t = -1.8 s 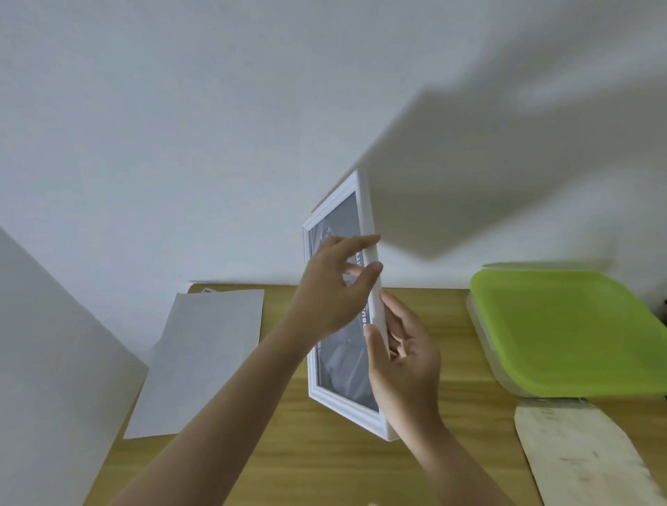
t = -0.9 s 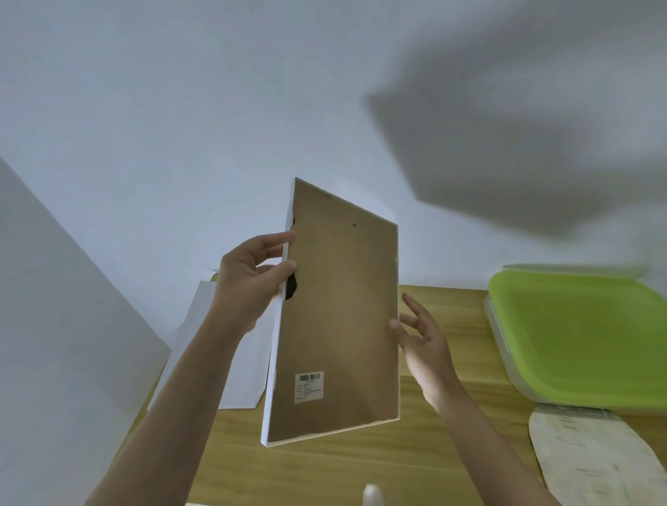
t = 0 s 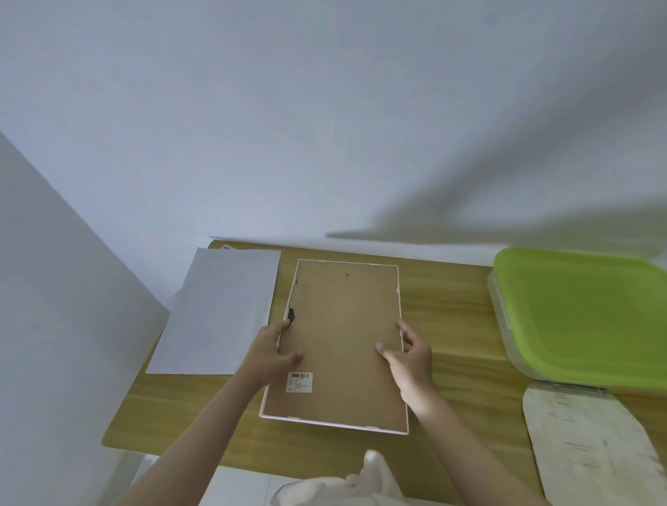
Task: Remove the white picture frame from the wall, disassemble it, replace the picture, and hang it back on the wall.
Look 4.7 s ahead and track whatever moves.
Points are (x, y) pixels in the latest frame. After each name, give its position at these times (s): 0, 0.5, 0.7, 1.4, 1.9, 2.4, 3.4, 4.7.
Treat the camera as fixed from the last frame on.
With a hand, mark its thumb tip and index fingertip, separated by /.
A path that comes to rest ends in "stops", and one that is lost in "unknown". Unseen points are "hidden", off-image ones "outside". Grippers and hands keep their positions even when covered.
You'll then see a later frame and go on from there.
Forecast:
large white picture frame: (341, 339) (321, 326) (318, 319) (318, 314) (315, 314) (316, 313) (319, 317) (319, 317)
brown backing board: (341, 339) (322, 328) (318, 321) (319, 318) (319, 316) (320, 313) (418, 332) (432, 329)
left hand: (303, 354)/(288, 320) (286, 341)/(273, 313) (283, 333)/(270, 306) (280, 327)/(273, 308) (272, 320)/(270, 307) (272, 319)/(271, 304) (377, 337)/(372, 317) (399, 361)/(385, 326)
right hand: (374, 345)/(393, 318) (355, 333)/(372, 312) (347, 325)/(366, 304) (350, 395)/(369, 330) (350, 397)/(371, 330) (350, 395)/(372, 332) (464, 390)/(478, 360) (453, 389)/(468, 359)

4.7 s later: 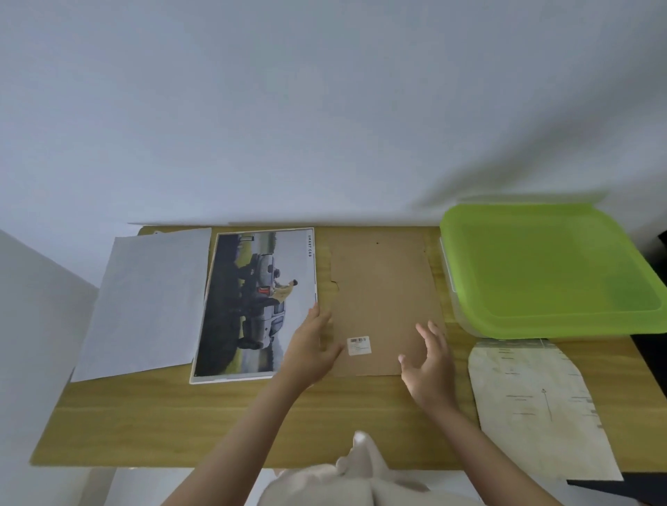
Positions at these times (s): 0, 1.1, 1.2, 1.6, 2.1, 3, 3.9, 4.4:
large white picture frame: (258, 302) (271, 304) (272, 305) (272, 306) (276, 308) (238, 292) stops
print of a man and a pickup truck: (258, 302) (260, 297) (260, 296) (257, 297) (255, 296) (257, 300) (491, 431) (616, 474)
left hand: (344, 339)/(329, 304) (226, 346)/(214, 292) (226, 346)/(214, 292) (226, 345)/(213, 292) (226, 346)/(211, 292) (209, 321)/(208, 294) (409, 376)/(427, 349) (485, 409)/(492, 386)
right hand: (402, 358)/(417, 326) (282, 262)/(307, 231) (281, 262)/(306, 231) (281, 263)/(300, 237) (299, 296)/(309, 269) (313, 308)/(321, 281) (610, 408)/(630, 391) outside

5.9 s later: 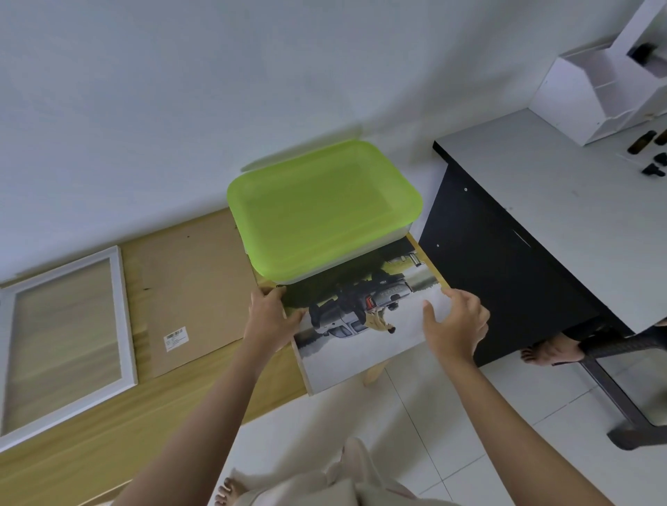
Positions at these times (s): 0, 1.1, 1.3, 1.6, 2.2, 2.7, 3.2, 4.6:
print of a man and a pickup truck: (365, 311) hidden hidden hidden hidden hidden (411, 305) (411, 305)
white "Document Frame A4" sheet: outside outside outside outside outside outside (8, 356) (61, 342)
left hand: (303, 306)/(284, 283) outside outside outside outside outside outside (4, 419)/outside
right hand: (427, 304)/(442, 292) outside outside outside outside outside (49, 282)/(54, 267) (89, 305)/(106, 274)

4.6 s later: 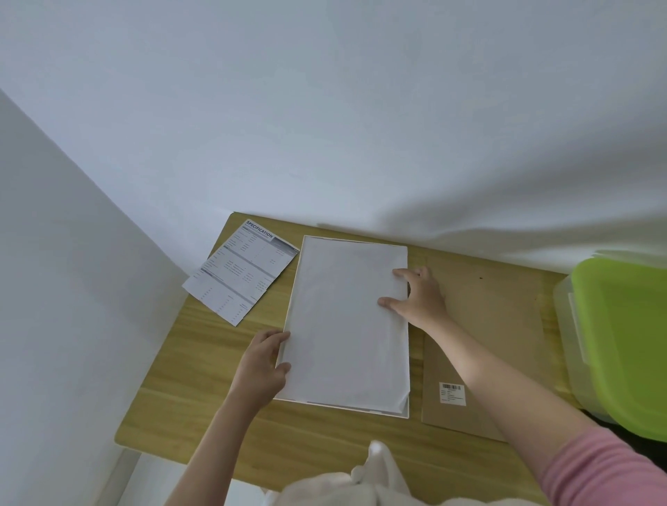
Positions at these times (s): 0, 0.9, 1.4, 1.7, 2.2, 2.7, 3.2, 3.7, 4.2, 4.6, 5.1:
large white picture frame: (347, 321) (347, 321) (347, 321) (347, 321) (347, 321) (347, 321) (347, 321) (347, 321) (347, 321) (347, 321) (334, 331)
brown backing board: (489, 337) (489, 337) (489, 337) (489, 337) (486, 344) (480, 348) (414, 326) (347, 313) (341, 311) stops
left hand: (288, 365)/(290, 332) (297, 357)/(291, 322) (297, 340)/(290, 316) (347, 361)/(342, 335) (455, 427)/(435, 390) (444, 435)/(422, 378) (369, 410)/(354, 353) (297, 385)/(284, 335) (289, 383)/(278, 333) (292, 386)/(278, 338) (279, 371)/(280, 351)
right hand: (378, 298)/(394, 272) (379, 299)/(399, 262) (389, 298)/(404, 272) (445, 356)/(461, 332) (510, 436)/(550, 403) (515, 463)/(546, 411) (439, 436)/(488, 363) (362, 401)/(413, 336) (353, 400)/(400, 338) (354, 404)/(398, 343) (371, 403)/(393, 345)

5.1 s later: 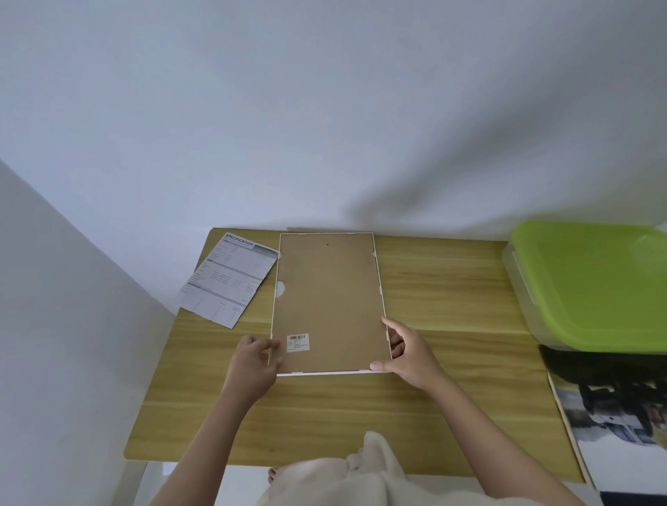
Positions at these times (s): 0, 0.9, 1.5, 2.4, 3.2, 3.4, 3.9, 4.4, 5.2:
large white picture frame: (328, 300) (340, 304) (348, 256) (371, 260) (465, 202) (517, 120) outside outside outside
brown backing board: (328, 300) (340, 303) (354, 255) hidden hidden hidden hidden hidden hidden
white "Document Frame A4" sheet: hidden hidden hidden (372, 260) (467, 202) (521, 119) outside outside outside
left hand: (280, 360)/(278, 343) (288, 359)/(288, 324) (315, 329)/(319, 292) (369, 327)/(362, 299) (375, 241)/(372, 208) (414, 161)/(418, 119) outside outside outside
right hand: (368, 371)/(379, 320) (384, 350)/(399, 318) (316, 239)/(360, 182) (418, 255)/(435, 209) (567, 209)/(591, 139) (637, 119)/outside outside outside outside

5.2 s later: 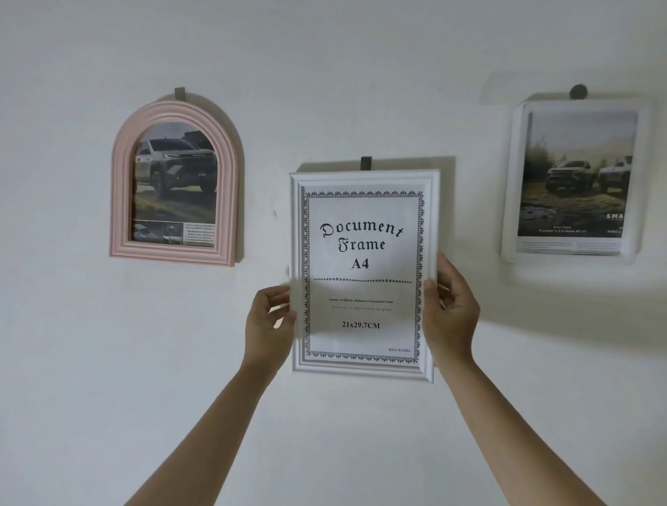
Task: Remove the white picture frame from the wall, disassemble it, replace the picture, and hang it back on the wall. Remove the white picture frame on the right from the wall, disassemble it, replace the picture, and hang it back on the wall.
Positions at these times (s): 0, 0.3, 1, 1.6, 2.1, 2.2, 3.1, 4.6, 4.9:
small rounded white picture frame: (575, 179) (575, 179) (575, 179) (566, 183) (564, 182) (555, 183) outside outside outside
left hand: (291, 311)/(289, 291) (292, 308)/(290, 289) (410, 287)/(391, 250) (531, 266)/(503, 214) (527, 262)/(496, 207) (522, 264)/(488, 210) outside outside outside
right hand: (428, 281)/(437, 257) (427, 284)/(435, 262) (500, 279)/(524, 253) (568, 276)/(635, 226) (572, 269)/(633, 215) (571, 272)/(628, 216) outside outside outside

